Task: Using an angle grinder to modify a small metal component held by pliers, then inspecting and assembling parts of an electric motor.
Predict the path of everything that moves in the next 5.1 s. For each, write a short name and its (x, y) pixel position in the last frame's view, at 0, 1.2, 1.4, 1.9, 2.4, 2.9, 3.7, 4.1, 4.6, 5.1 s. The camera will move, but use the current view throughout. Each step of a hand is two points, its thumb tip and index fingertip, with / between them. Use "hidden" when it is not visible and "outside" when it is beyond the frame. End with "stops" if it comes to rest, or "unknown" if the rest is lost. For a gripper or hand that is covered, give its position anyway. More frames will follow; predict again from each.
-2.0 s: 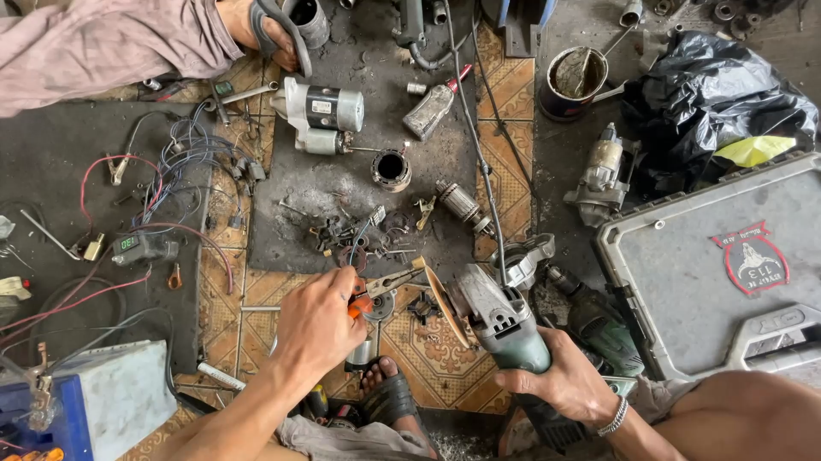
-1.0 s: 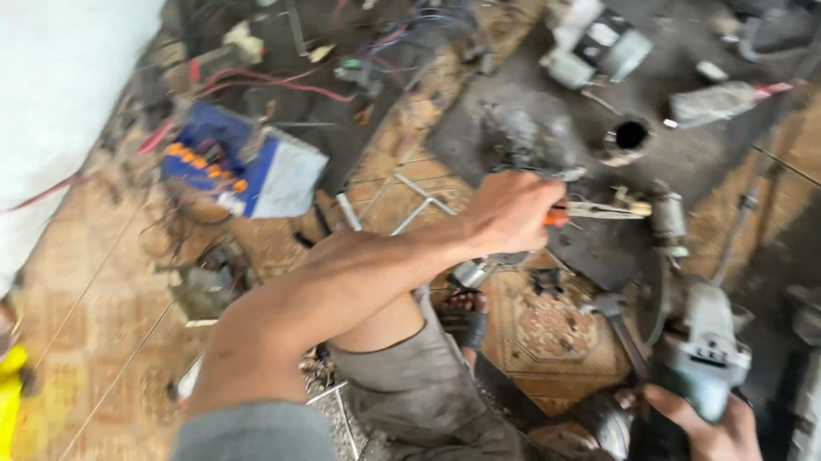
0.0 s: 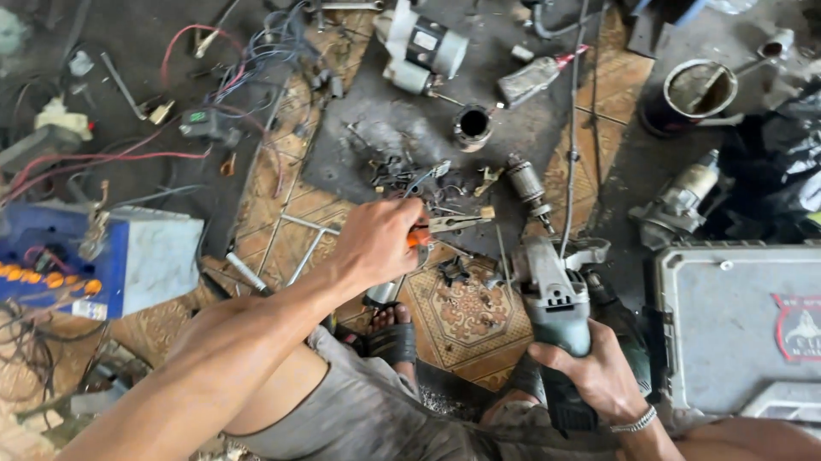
small brass bushing: (486, 213) (481, 220) (479, 221) (478, 221) (478, 223) (475, 223) (474, 222) stops
left hand: (411, 237)/(415, 220) (407, 249)/(410, 225) (408, 250)/(410, 228) (408, 249)/(407, 233) (409, 248)/(408, 236) (407, 247)/(407, 235) (407, 249)/(407, 239) (406, 249)/(407, 238) (404, 251)/(407, 233) (406, 251)/(410, 225)
right hand: (538, 354)/(545, 339) (530, 355)/(533, 331) (531, 355)/(533, 331) (530, 355)/(534, 326) stops

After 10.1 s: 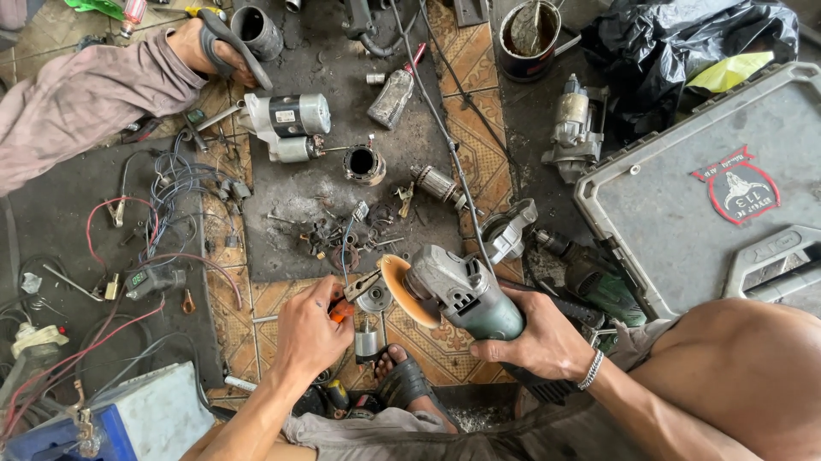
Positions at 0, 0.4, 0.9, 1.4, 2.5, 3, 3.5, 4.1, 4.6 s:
green and silver angle grinder: (480, 309) (480, 308) (479, 308) (480, 308) (505, 278) (495, 281) (493, 277) stops
orange-handled needle-nose pliers: (351, 292) (351, 291) (351, 292) (350, 293) (350, 276) (362, 271) (367, 266) stops
small brass bushing: (381, 264) (381, 264) (380, 263) (381, 264) (392, 248) (407, 246) (410, 243) (407, 238) (406, 237)
left hand: (346, 313)/(342, 292) (345, 314)/(340, 291) (344, 313)/(340, 296) (344, 313)/(339, 299) (328, 300)/(328, 279) (337, 298)/(335, 278) (339, 289)/(337, 275) stops
right hand: (481, 356)/(477, 316) (480, 355)/(478, 315) (479, 356)/(478, 319) (480, 354)/(479, 318) (494, 324)/(500, 302) (488, 325)/(490, 302) (486, 322)/(490, 304) (485, 319)/(485, 299) (481, 320)/(476, 295)

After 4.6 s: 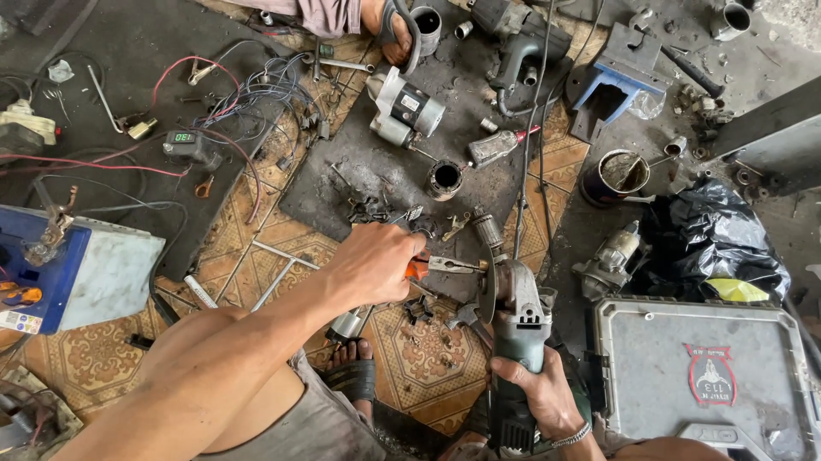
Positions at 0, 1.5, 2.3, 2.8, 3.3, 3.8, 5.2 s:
green and silver angle grinder: (520, 333) (514, 326) (513, 321) (517, 322) (516, 324) (510, 324) (518, 314)
orange-handled needle-nose pliers: (434, 264) (428, 263) (423, 263) (404, 263) (410, 253) (417, 259) (395, 226)
small brass bushing: (482, 265) (476, 265) (473, 262) (449, 263) (458, 254) (466, 256) (424, 189)
left hand: (397, 269)/(403, 258) (396, 268)/(405, 258) (402, 265)/(402, 261) (390, 266)/(392, 263) (389, 263)/(395, 252) (387, 267)/(397, 257) (401, 287)/(382, 265)
right hand: (497, 366)/(493, 344) (492, 359)/(498, 342) (489, 354)/(497, 337) (493, 355)/(502, 337) (491, 356)/(502, 335) (483, 356)/(495, 337) (495, 348)/(502, 333)

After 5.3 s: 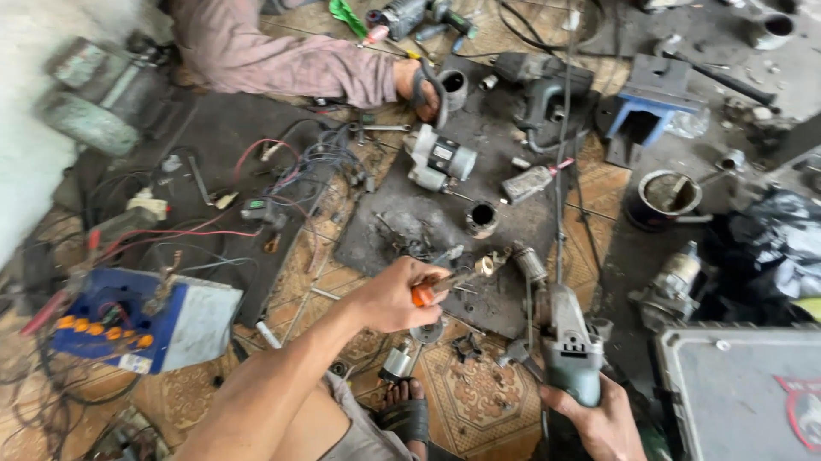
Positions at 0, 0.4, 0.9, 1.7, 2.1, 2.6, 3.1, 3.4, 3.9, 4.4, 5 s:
green and silver angle grinder: (572, 361) (570, 369) (569, 372) (570, 370) (567, 368) (564, 367) (555, 366) (552, 362) (563, 368) (549, 367) (553, 372)
orange-handled needle-nose pliers: (443, 284) (465, 301) (474, 306) (473, 306) (474, 305) (465, 305) (461, 304) (456, 302) (451, 302) (447, 303) (445, 306)
small brass bushing: (485, 265) (515, 300) (523, 308) (524, 307) (524, 307) (517, 307) (510, 305) (506, 299) (499, 299) (492, 300) (489, 303)
left hand: (435, 314)/(422, 304) (430, 310)/(437, 307) (433, 311)/(444, 304) (428, 307)/(444, 297) (429, 309)/(443, 300) (430, 310)/(439, 305) (427, 310)/(434, 306) (436, 308)/(442, 300) (437, 310)/(438, 307) (434, 313)/(432, 305) (432, 316)/(433, 316)
right hand: (548, 396)/(556, 376) (547, 401)/(553, 385) (545, 404)/(549, 392) (545, 404)/(549, 392) (543, 401)/(547, 391) (538, 400)/(545, 389) (531, 401)/(541, 385) (529, 396)/(539, 382) (538, 401)/(545, 384) (526, 408)/(541, 372) (528, 412)/(544, 374)

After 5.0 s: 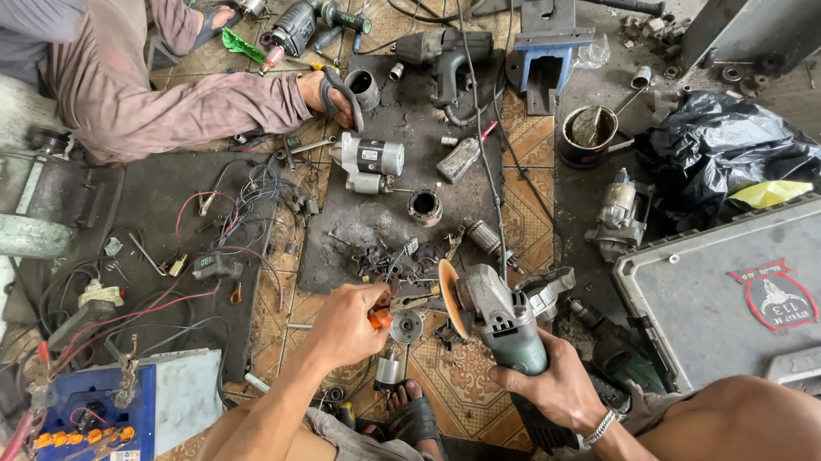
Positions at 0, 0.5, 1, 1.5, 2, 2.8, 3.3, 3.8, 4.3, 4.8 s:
green and silver angle grinder: (512, 337) (515, 334) (523, 317) (528, 303) (523, 321) (522, 329) (521, 325) (517, 328) (510, 323) (507, 330)
orange-handled needle-nose pliers: (394, 306) (386, 304) (347, 287) (304, 271) (392, 291) (402, 297) (402, 299) (401, 297) (360, 303) (377, 299)
small brass bushing: (435, 289) (423, 288) (355, 253) (289, 221) (438, 272) (449, 283) (451, 283) (447, 280) (402, 288) (422, 284)
left hand: (384, 320)/(383, 320) (377, 318)/(373, 316) (376, 324)/(348, 318) (349, 330)/(322, 314) (371, 308)/(371, 309) (373, 315)/(380, 307) (370, 318)/(378, 310) (371, 313)/(373, 311) (351, 315)/(346, 310) (363, 311)/(363, 306)
right hand: (495, 384)/(507, 341) (497, 382)/(513, 333) (510, 362)/(516, 338) (513, 351)/(525, 319) (509, 363)/(514, 342) (506, 371)/(513, 353) (506, 365)/(511, 349) (501, 371)/(507, 348) (497, 367)/(504, 345) (492, 374)/(498, 347)

